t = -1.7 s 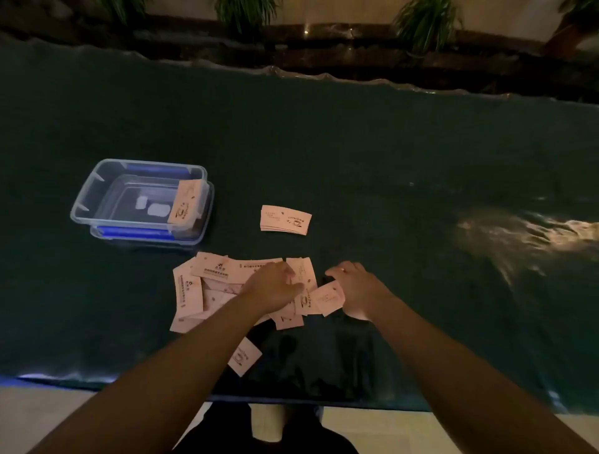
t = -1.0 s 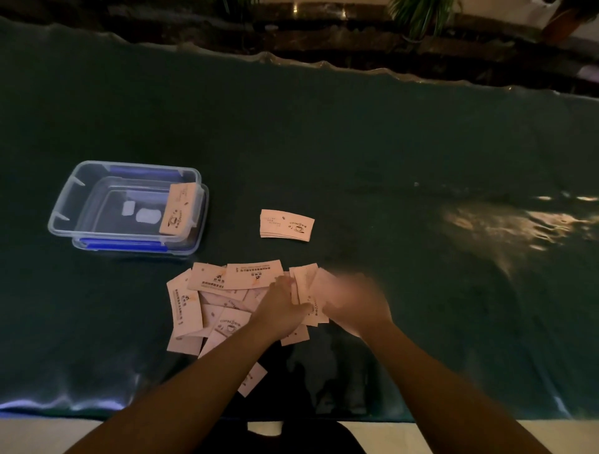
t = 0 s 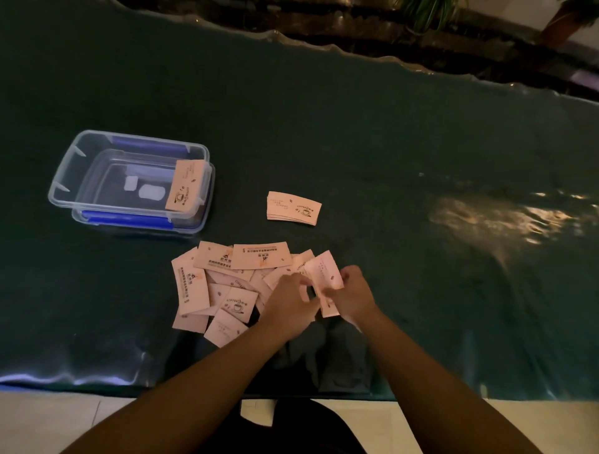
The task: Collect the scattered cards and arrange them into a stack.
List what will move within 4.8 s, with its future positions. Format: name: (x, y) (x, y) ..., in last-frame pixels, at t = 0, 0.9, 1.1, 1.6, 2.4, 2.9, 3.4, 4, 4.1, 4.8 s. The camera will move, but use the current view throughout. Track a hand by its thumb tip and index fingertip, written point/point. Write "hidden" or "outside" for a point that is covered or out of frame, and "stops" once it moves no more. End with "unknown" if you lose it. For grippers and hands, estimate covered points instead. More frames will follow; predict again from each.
thick stack of pink cards: (325, 276) (317, 283) (328, 293) (312, 287) (310, 289) (308, 287) (308, 291) (307, 283) (306, 282) (274, 284)
pink card with printed text: (261, 256) (261, 256) (261, 256) (261, 256) (261, 243) (267, 243) (269, 231) hidden hidden hidden
left hand: (314, 296)/(307, 279) (276, 277)/(277, 273) (277, 283)/(278, 274) (299, 302)/(300, 289) (262, 265)/(257, 236) (265, 255)/(263, 224) (275, 249)/(268, 215) (313, 288)/(291, 280) (306, 293)/(293, 282) (275, 314)/(271, 295)
right hand: (326, 289)/(337, 275) (328, 287)/(326, 266) (334, 294)/(339, 285) (315, 302)/(320, 289) (312, 292)/(309, 288) (310, 291)/(307, 288) (310, 294)/(309, 290) (311, 281)/(298, 284) (304, 287)/(300, 285) (272, 286)/(276, 277)

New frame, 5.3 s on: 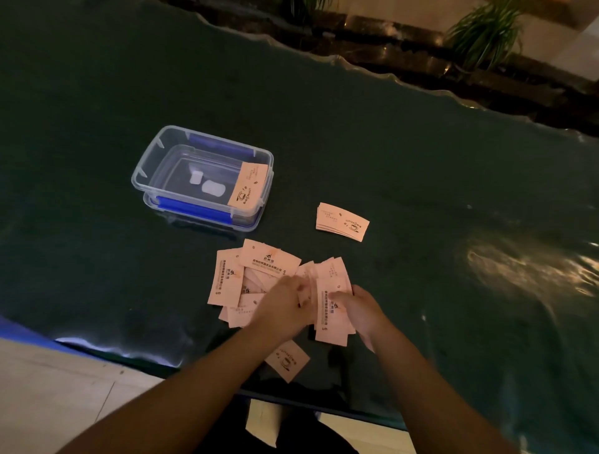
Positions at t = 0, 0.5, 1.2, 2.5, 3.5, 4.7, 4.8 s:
thick stack of pink cards: (332, 300) (321, 298) (335, 294) (369, 295) (309, 276) (349, 275) (355, 274)
pink card with printed text: (270, 259) (275, 259) (293, 295) (314, 300) hidden hidden hidden
left hand: (309, 298)/(313, 282) (270, 278)/(272, 244) (280, 305)/(301, 278) (295, 310)/(320, 275) (272, 294)/(257, 271) (298, 314)/(284, 290) (303, 324)/(289, 292)
right hand: (330, 295)/(332, 292) (317, 294)/(323, 284) (334, 288)/(332, 282) (366, 292)/(361, 289) (306, 267)/(305, 263) (345, 276)/(346, 267) (351, 275)/(352, 265)

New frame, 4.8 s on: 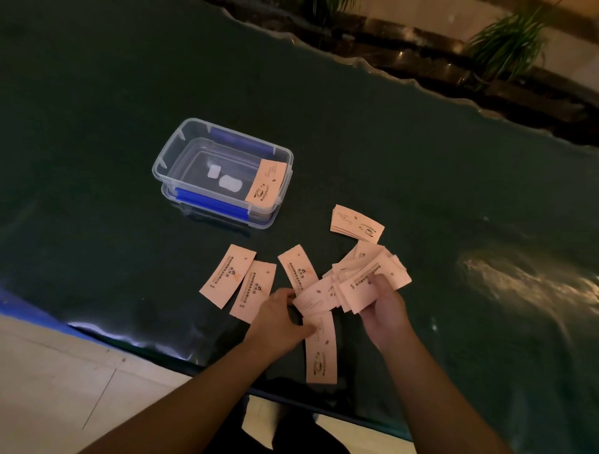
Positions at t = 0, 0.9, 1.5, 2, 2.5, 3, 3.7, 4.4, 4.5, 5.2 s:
thick stack of pink cards: (369, 279) (368, 290) (365, 301) (365, 297) (351, 279) (320, 276) (312, 289) (298, 292) (300, 294) (282, 293)
pink card with cup drawing: (321, 348) (321, 348) (322, 353) (321, 331) (301, 273) hidden hidden hidden hidden hidden
pink card with printed text: (227, 276) (227, 276) (227, 276) (227, 276) (227, 276) (227, 276) (246, 280) (263, 281) (265, 281) hidden
left hand: (315, 326)/(301, 293) (299, 260)/(302, 249) (335, 348)/(306, 308) (336, 360)/(310, 304) (309, 280)/(279, 254) (302, 262)/(294, 251) (261, 296)/(228, 272) (251, 285)/(252, 282) (252, 281)/(256, 289) (266, 269)/(269, 287)
right hand: (365, 279)/(367, 269) (365, 285)/(361, 274) (367, 292)/(361, 287) (366, 291)/(361, 284) (348, 269)/(345, 262) (312, 266)/(314, 255) (312, 283)/(312, 273) (302, 291)/(301, 275) (301, 295)/(298, 280) (282, 281)/(292, 271)

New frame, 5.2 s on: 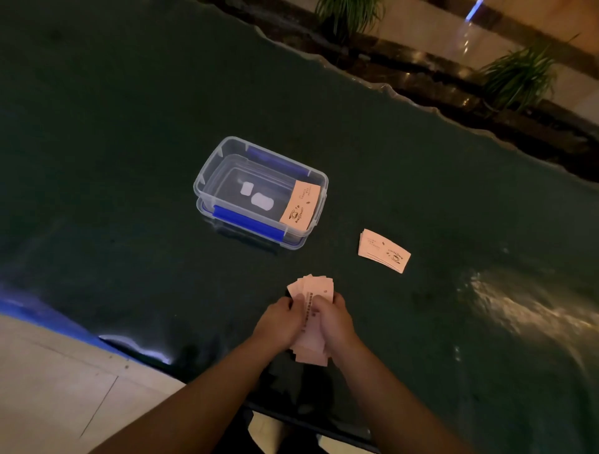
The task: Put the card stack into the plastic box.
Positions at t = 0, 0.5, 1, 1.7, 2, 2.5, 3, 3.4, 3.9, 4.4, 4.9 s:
thick stack of pink cards: (312, 316) (308, 307) (371, 284) (392, 248) (383, 245) (385, 250) (383, 271) (375, 273) (373, 270) (363, 274) (365, 276)
left hand: (298, 291)/(298, 308) (310, 282)/(314, 298) (378, 278)/(365, 272) (398, 240)/(376, 241) (385, 234)/(367, 240) (393, 243)/(374, 244) (398, 254)/(372, 246) (397, 262)/(383, 268) (377, 297)/(370, 262) (369, 306)/(360, 245) (367, 311)/(362, 246)
right hand: (313, 304)/(320, 293) (309, 293)/(309, 282) (419, 280)/(392, 276) (406, 248)/(412, 244) (394, 237)/(402, 241) (394, 245)/(398, 255) (395, 272)/(383, 275) (376, 280)/(367, 267) (365, 299)/(380, 255) (349, 306)/(375, 255) (353, 317)/(363, 259)

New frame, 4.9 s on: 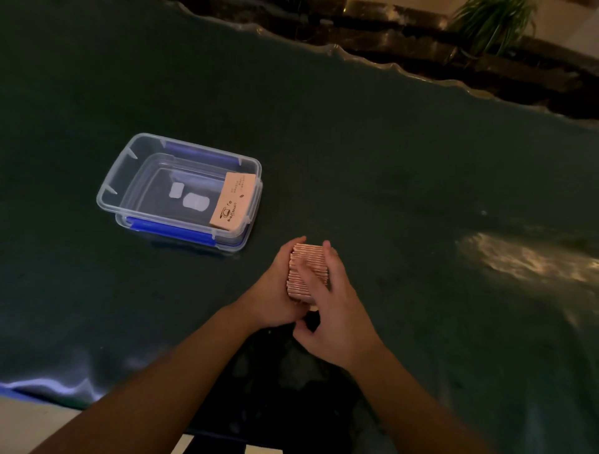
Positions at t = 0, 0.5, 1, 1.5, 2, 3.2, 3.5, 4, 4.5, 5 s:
thick stack of pink cards: (308, 272) (307, 274) (306, 268) (315, 273) (310, 273) (316, 281) (321, 282) (330, 253) (279, 215) (166, 166)
left hand: (317, 311)/(305, 237) (315, 308)/(311, 253) (314, 298)/(297, 249) (307, 304)/(295, 244) (300, 302)/(284, 230) (302, 306)/(295, 256) (304, 311)/(304, 261) (330, 269)/(315, 238) (275, 226)/(263, 190) (155, 161)/(165, 148)
right hand: (296, 322)/(297, 256) (312, 308)/(305, 251) (308, 314)/(340, 258) (326, 306)/(341, 249) (320, 305)/(344, 248) (327, 306)/(343, 267) (330, 317)/(341, 276) (340, 301)/(347, 257) (283, 240)/(289, 225) (166, 161)/(180, 155)

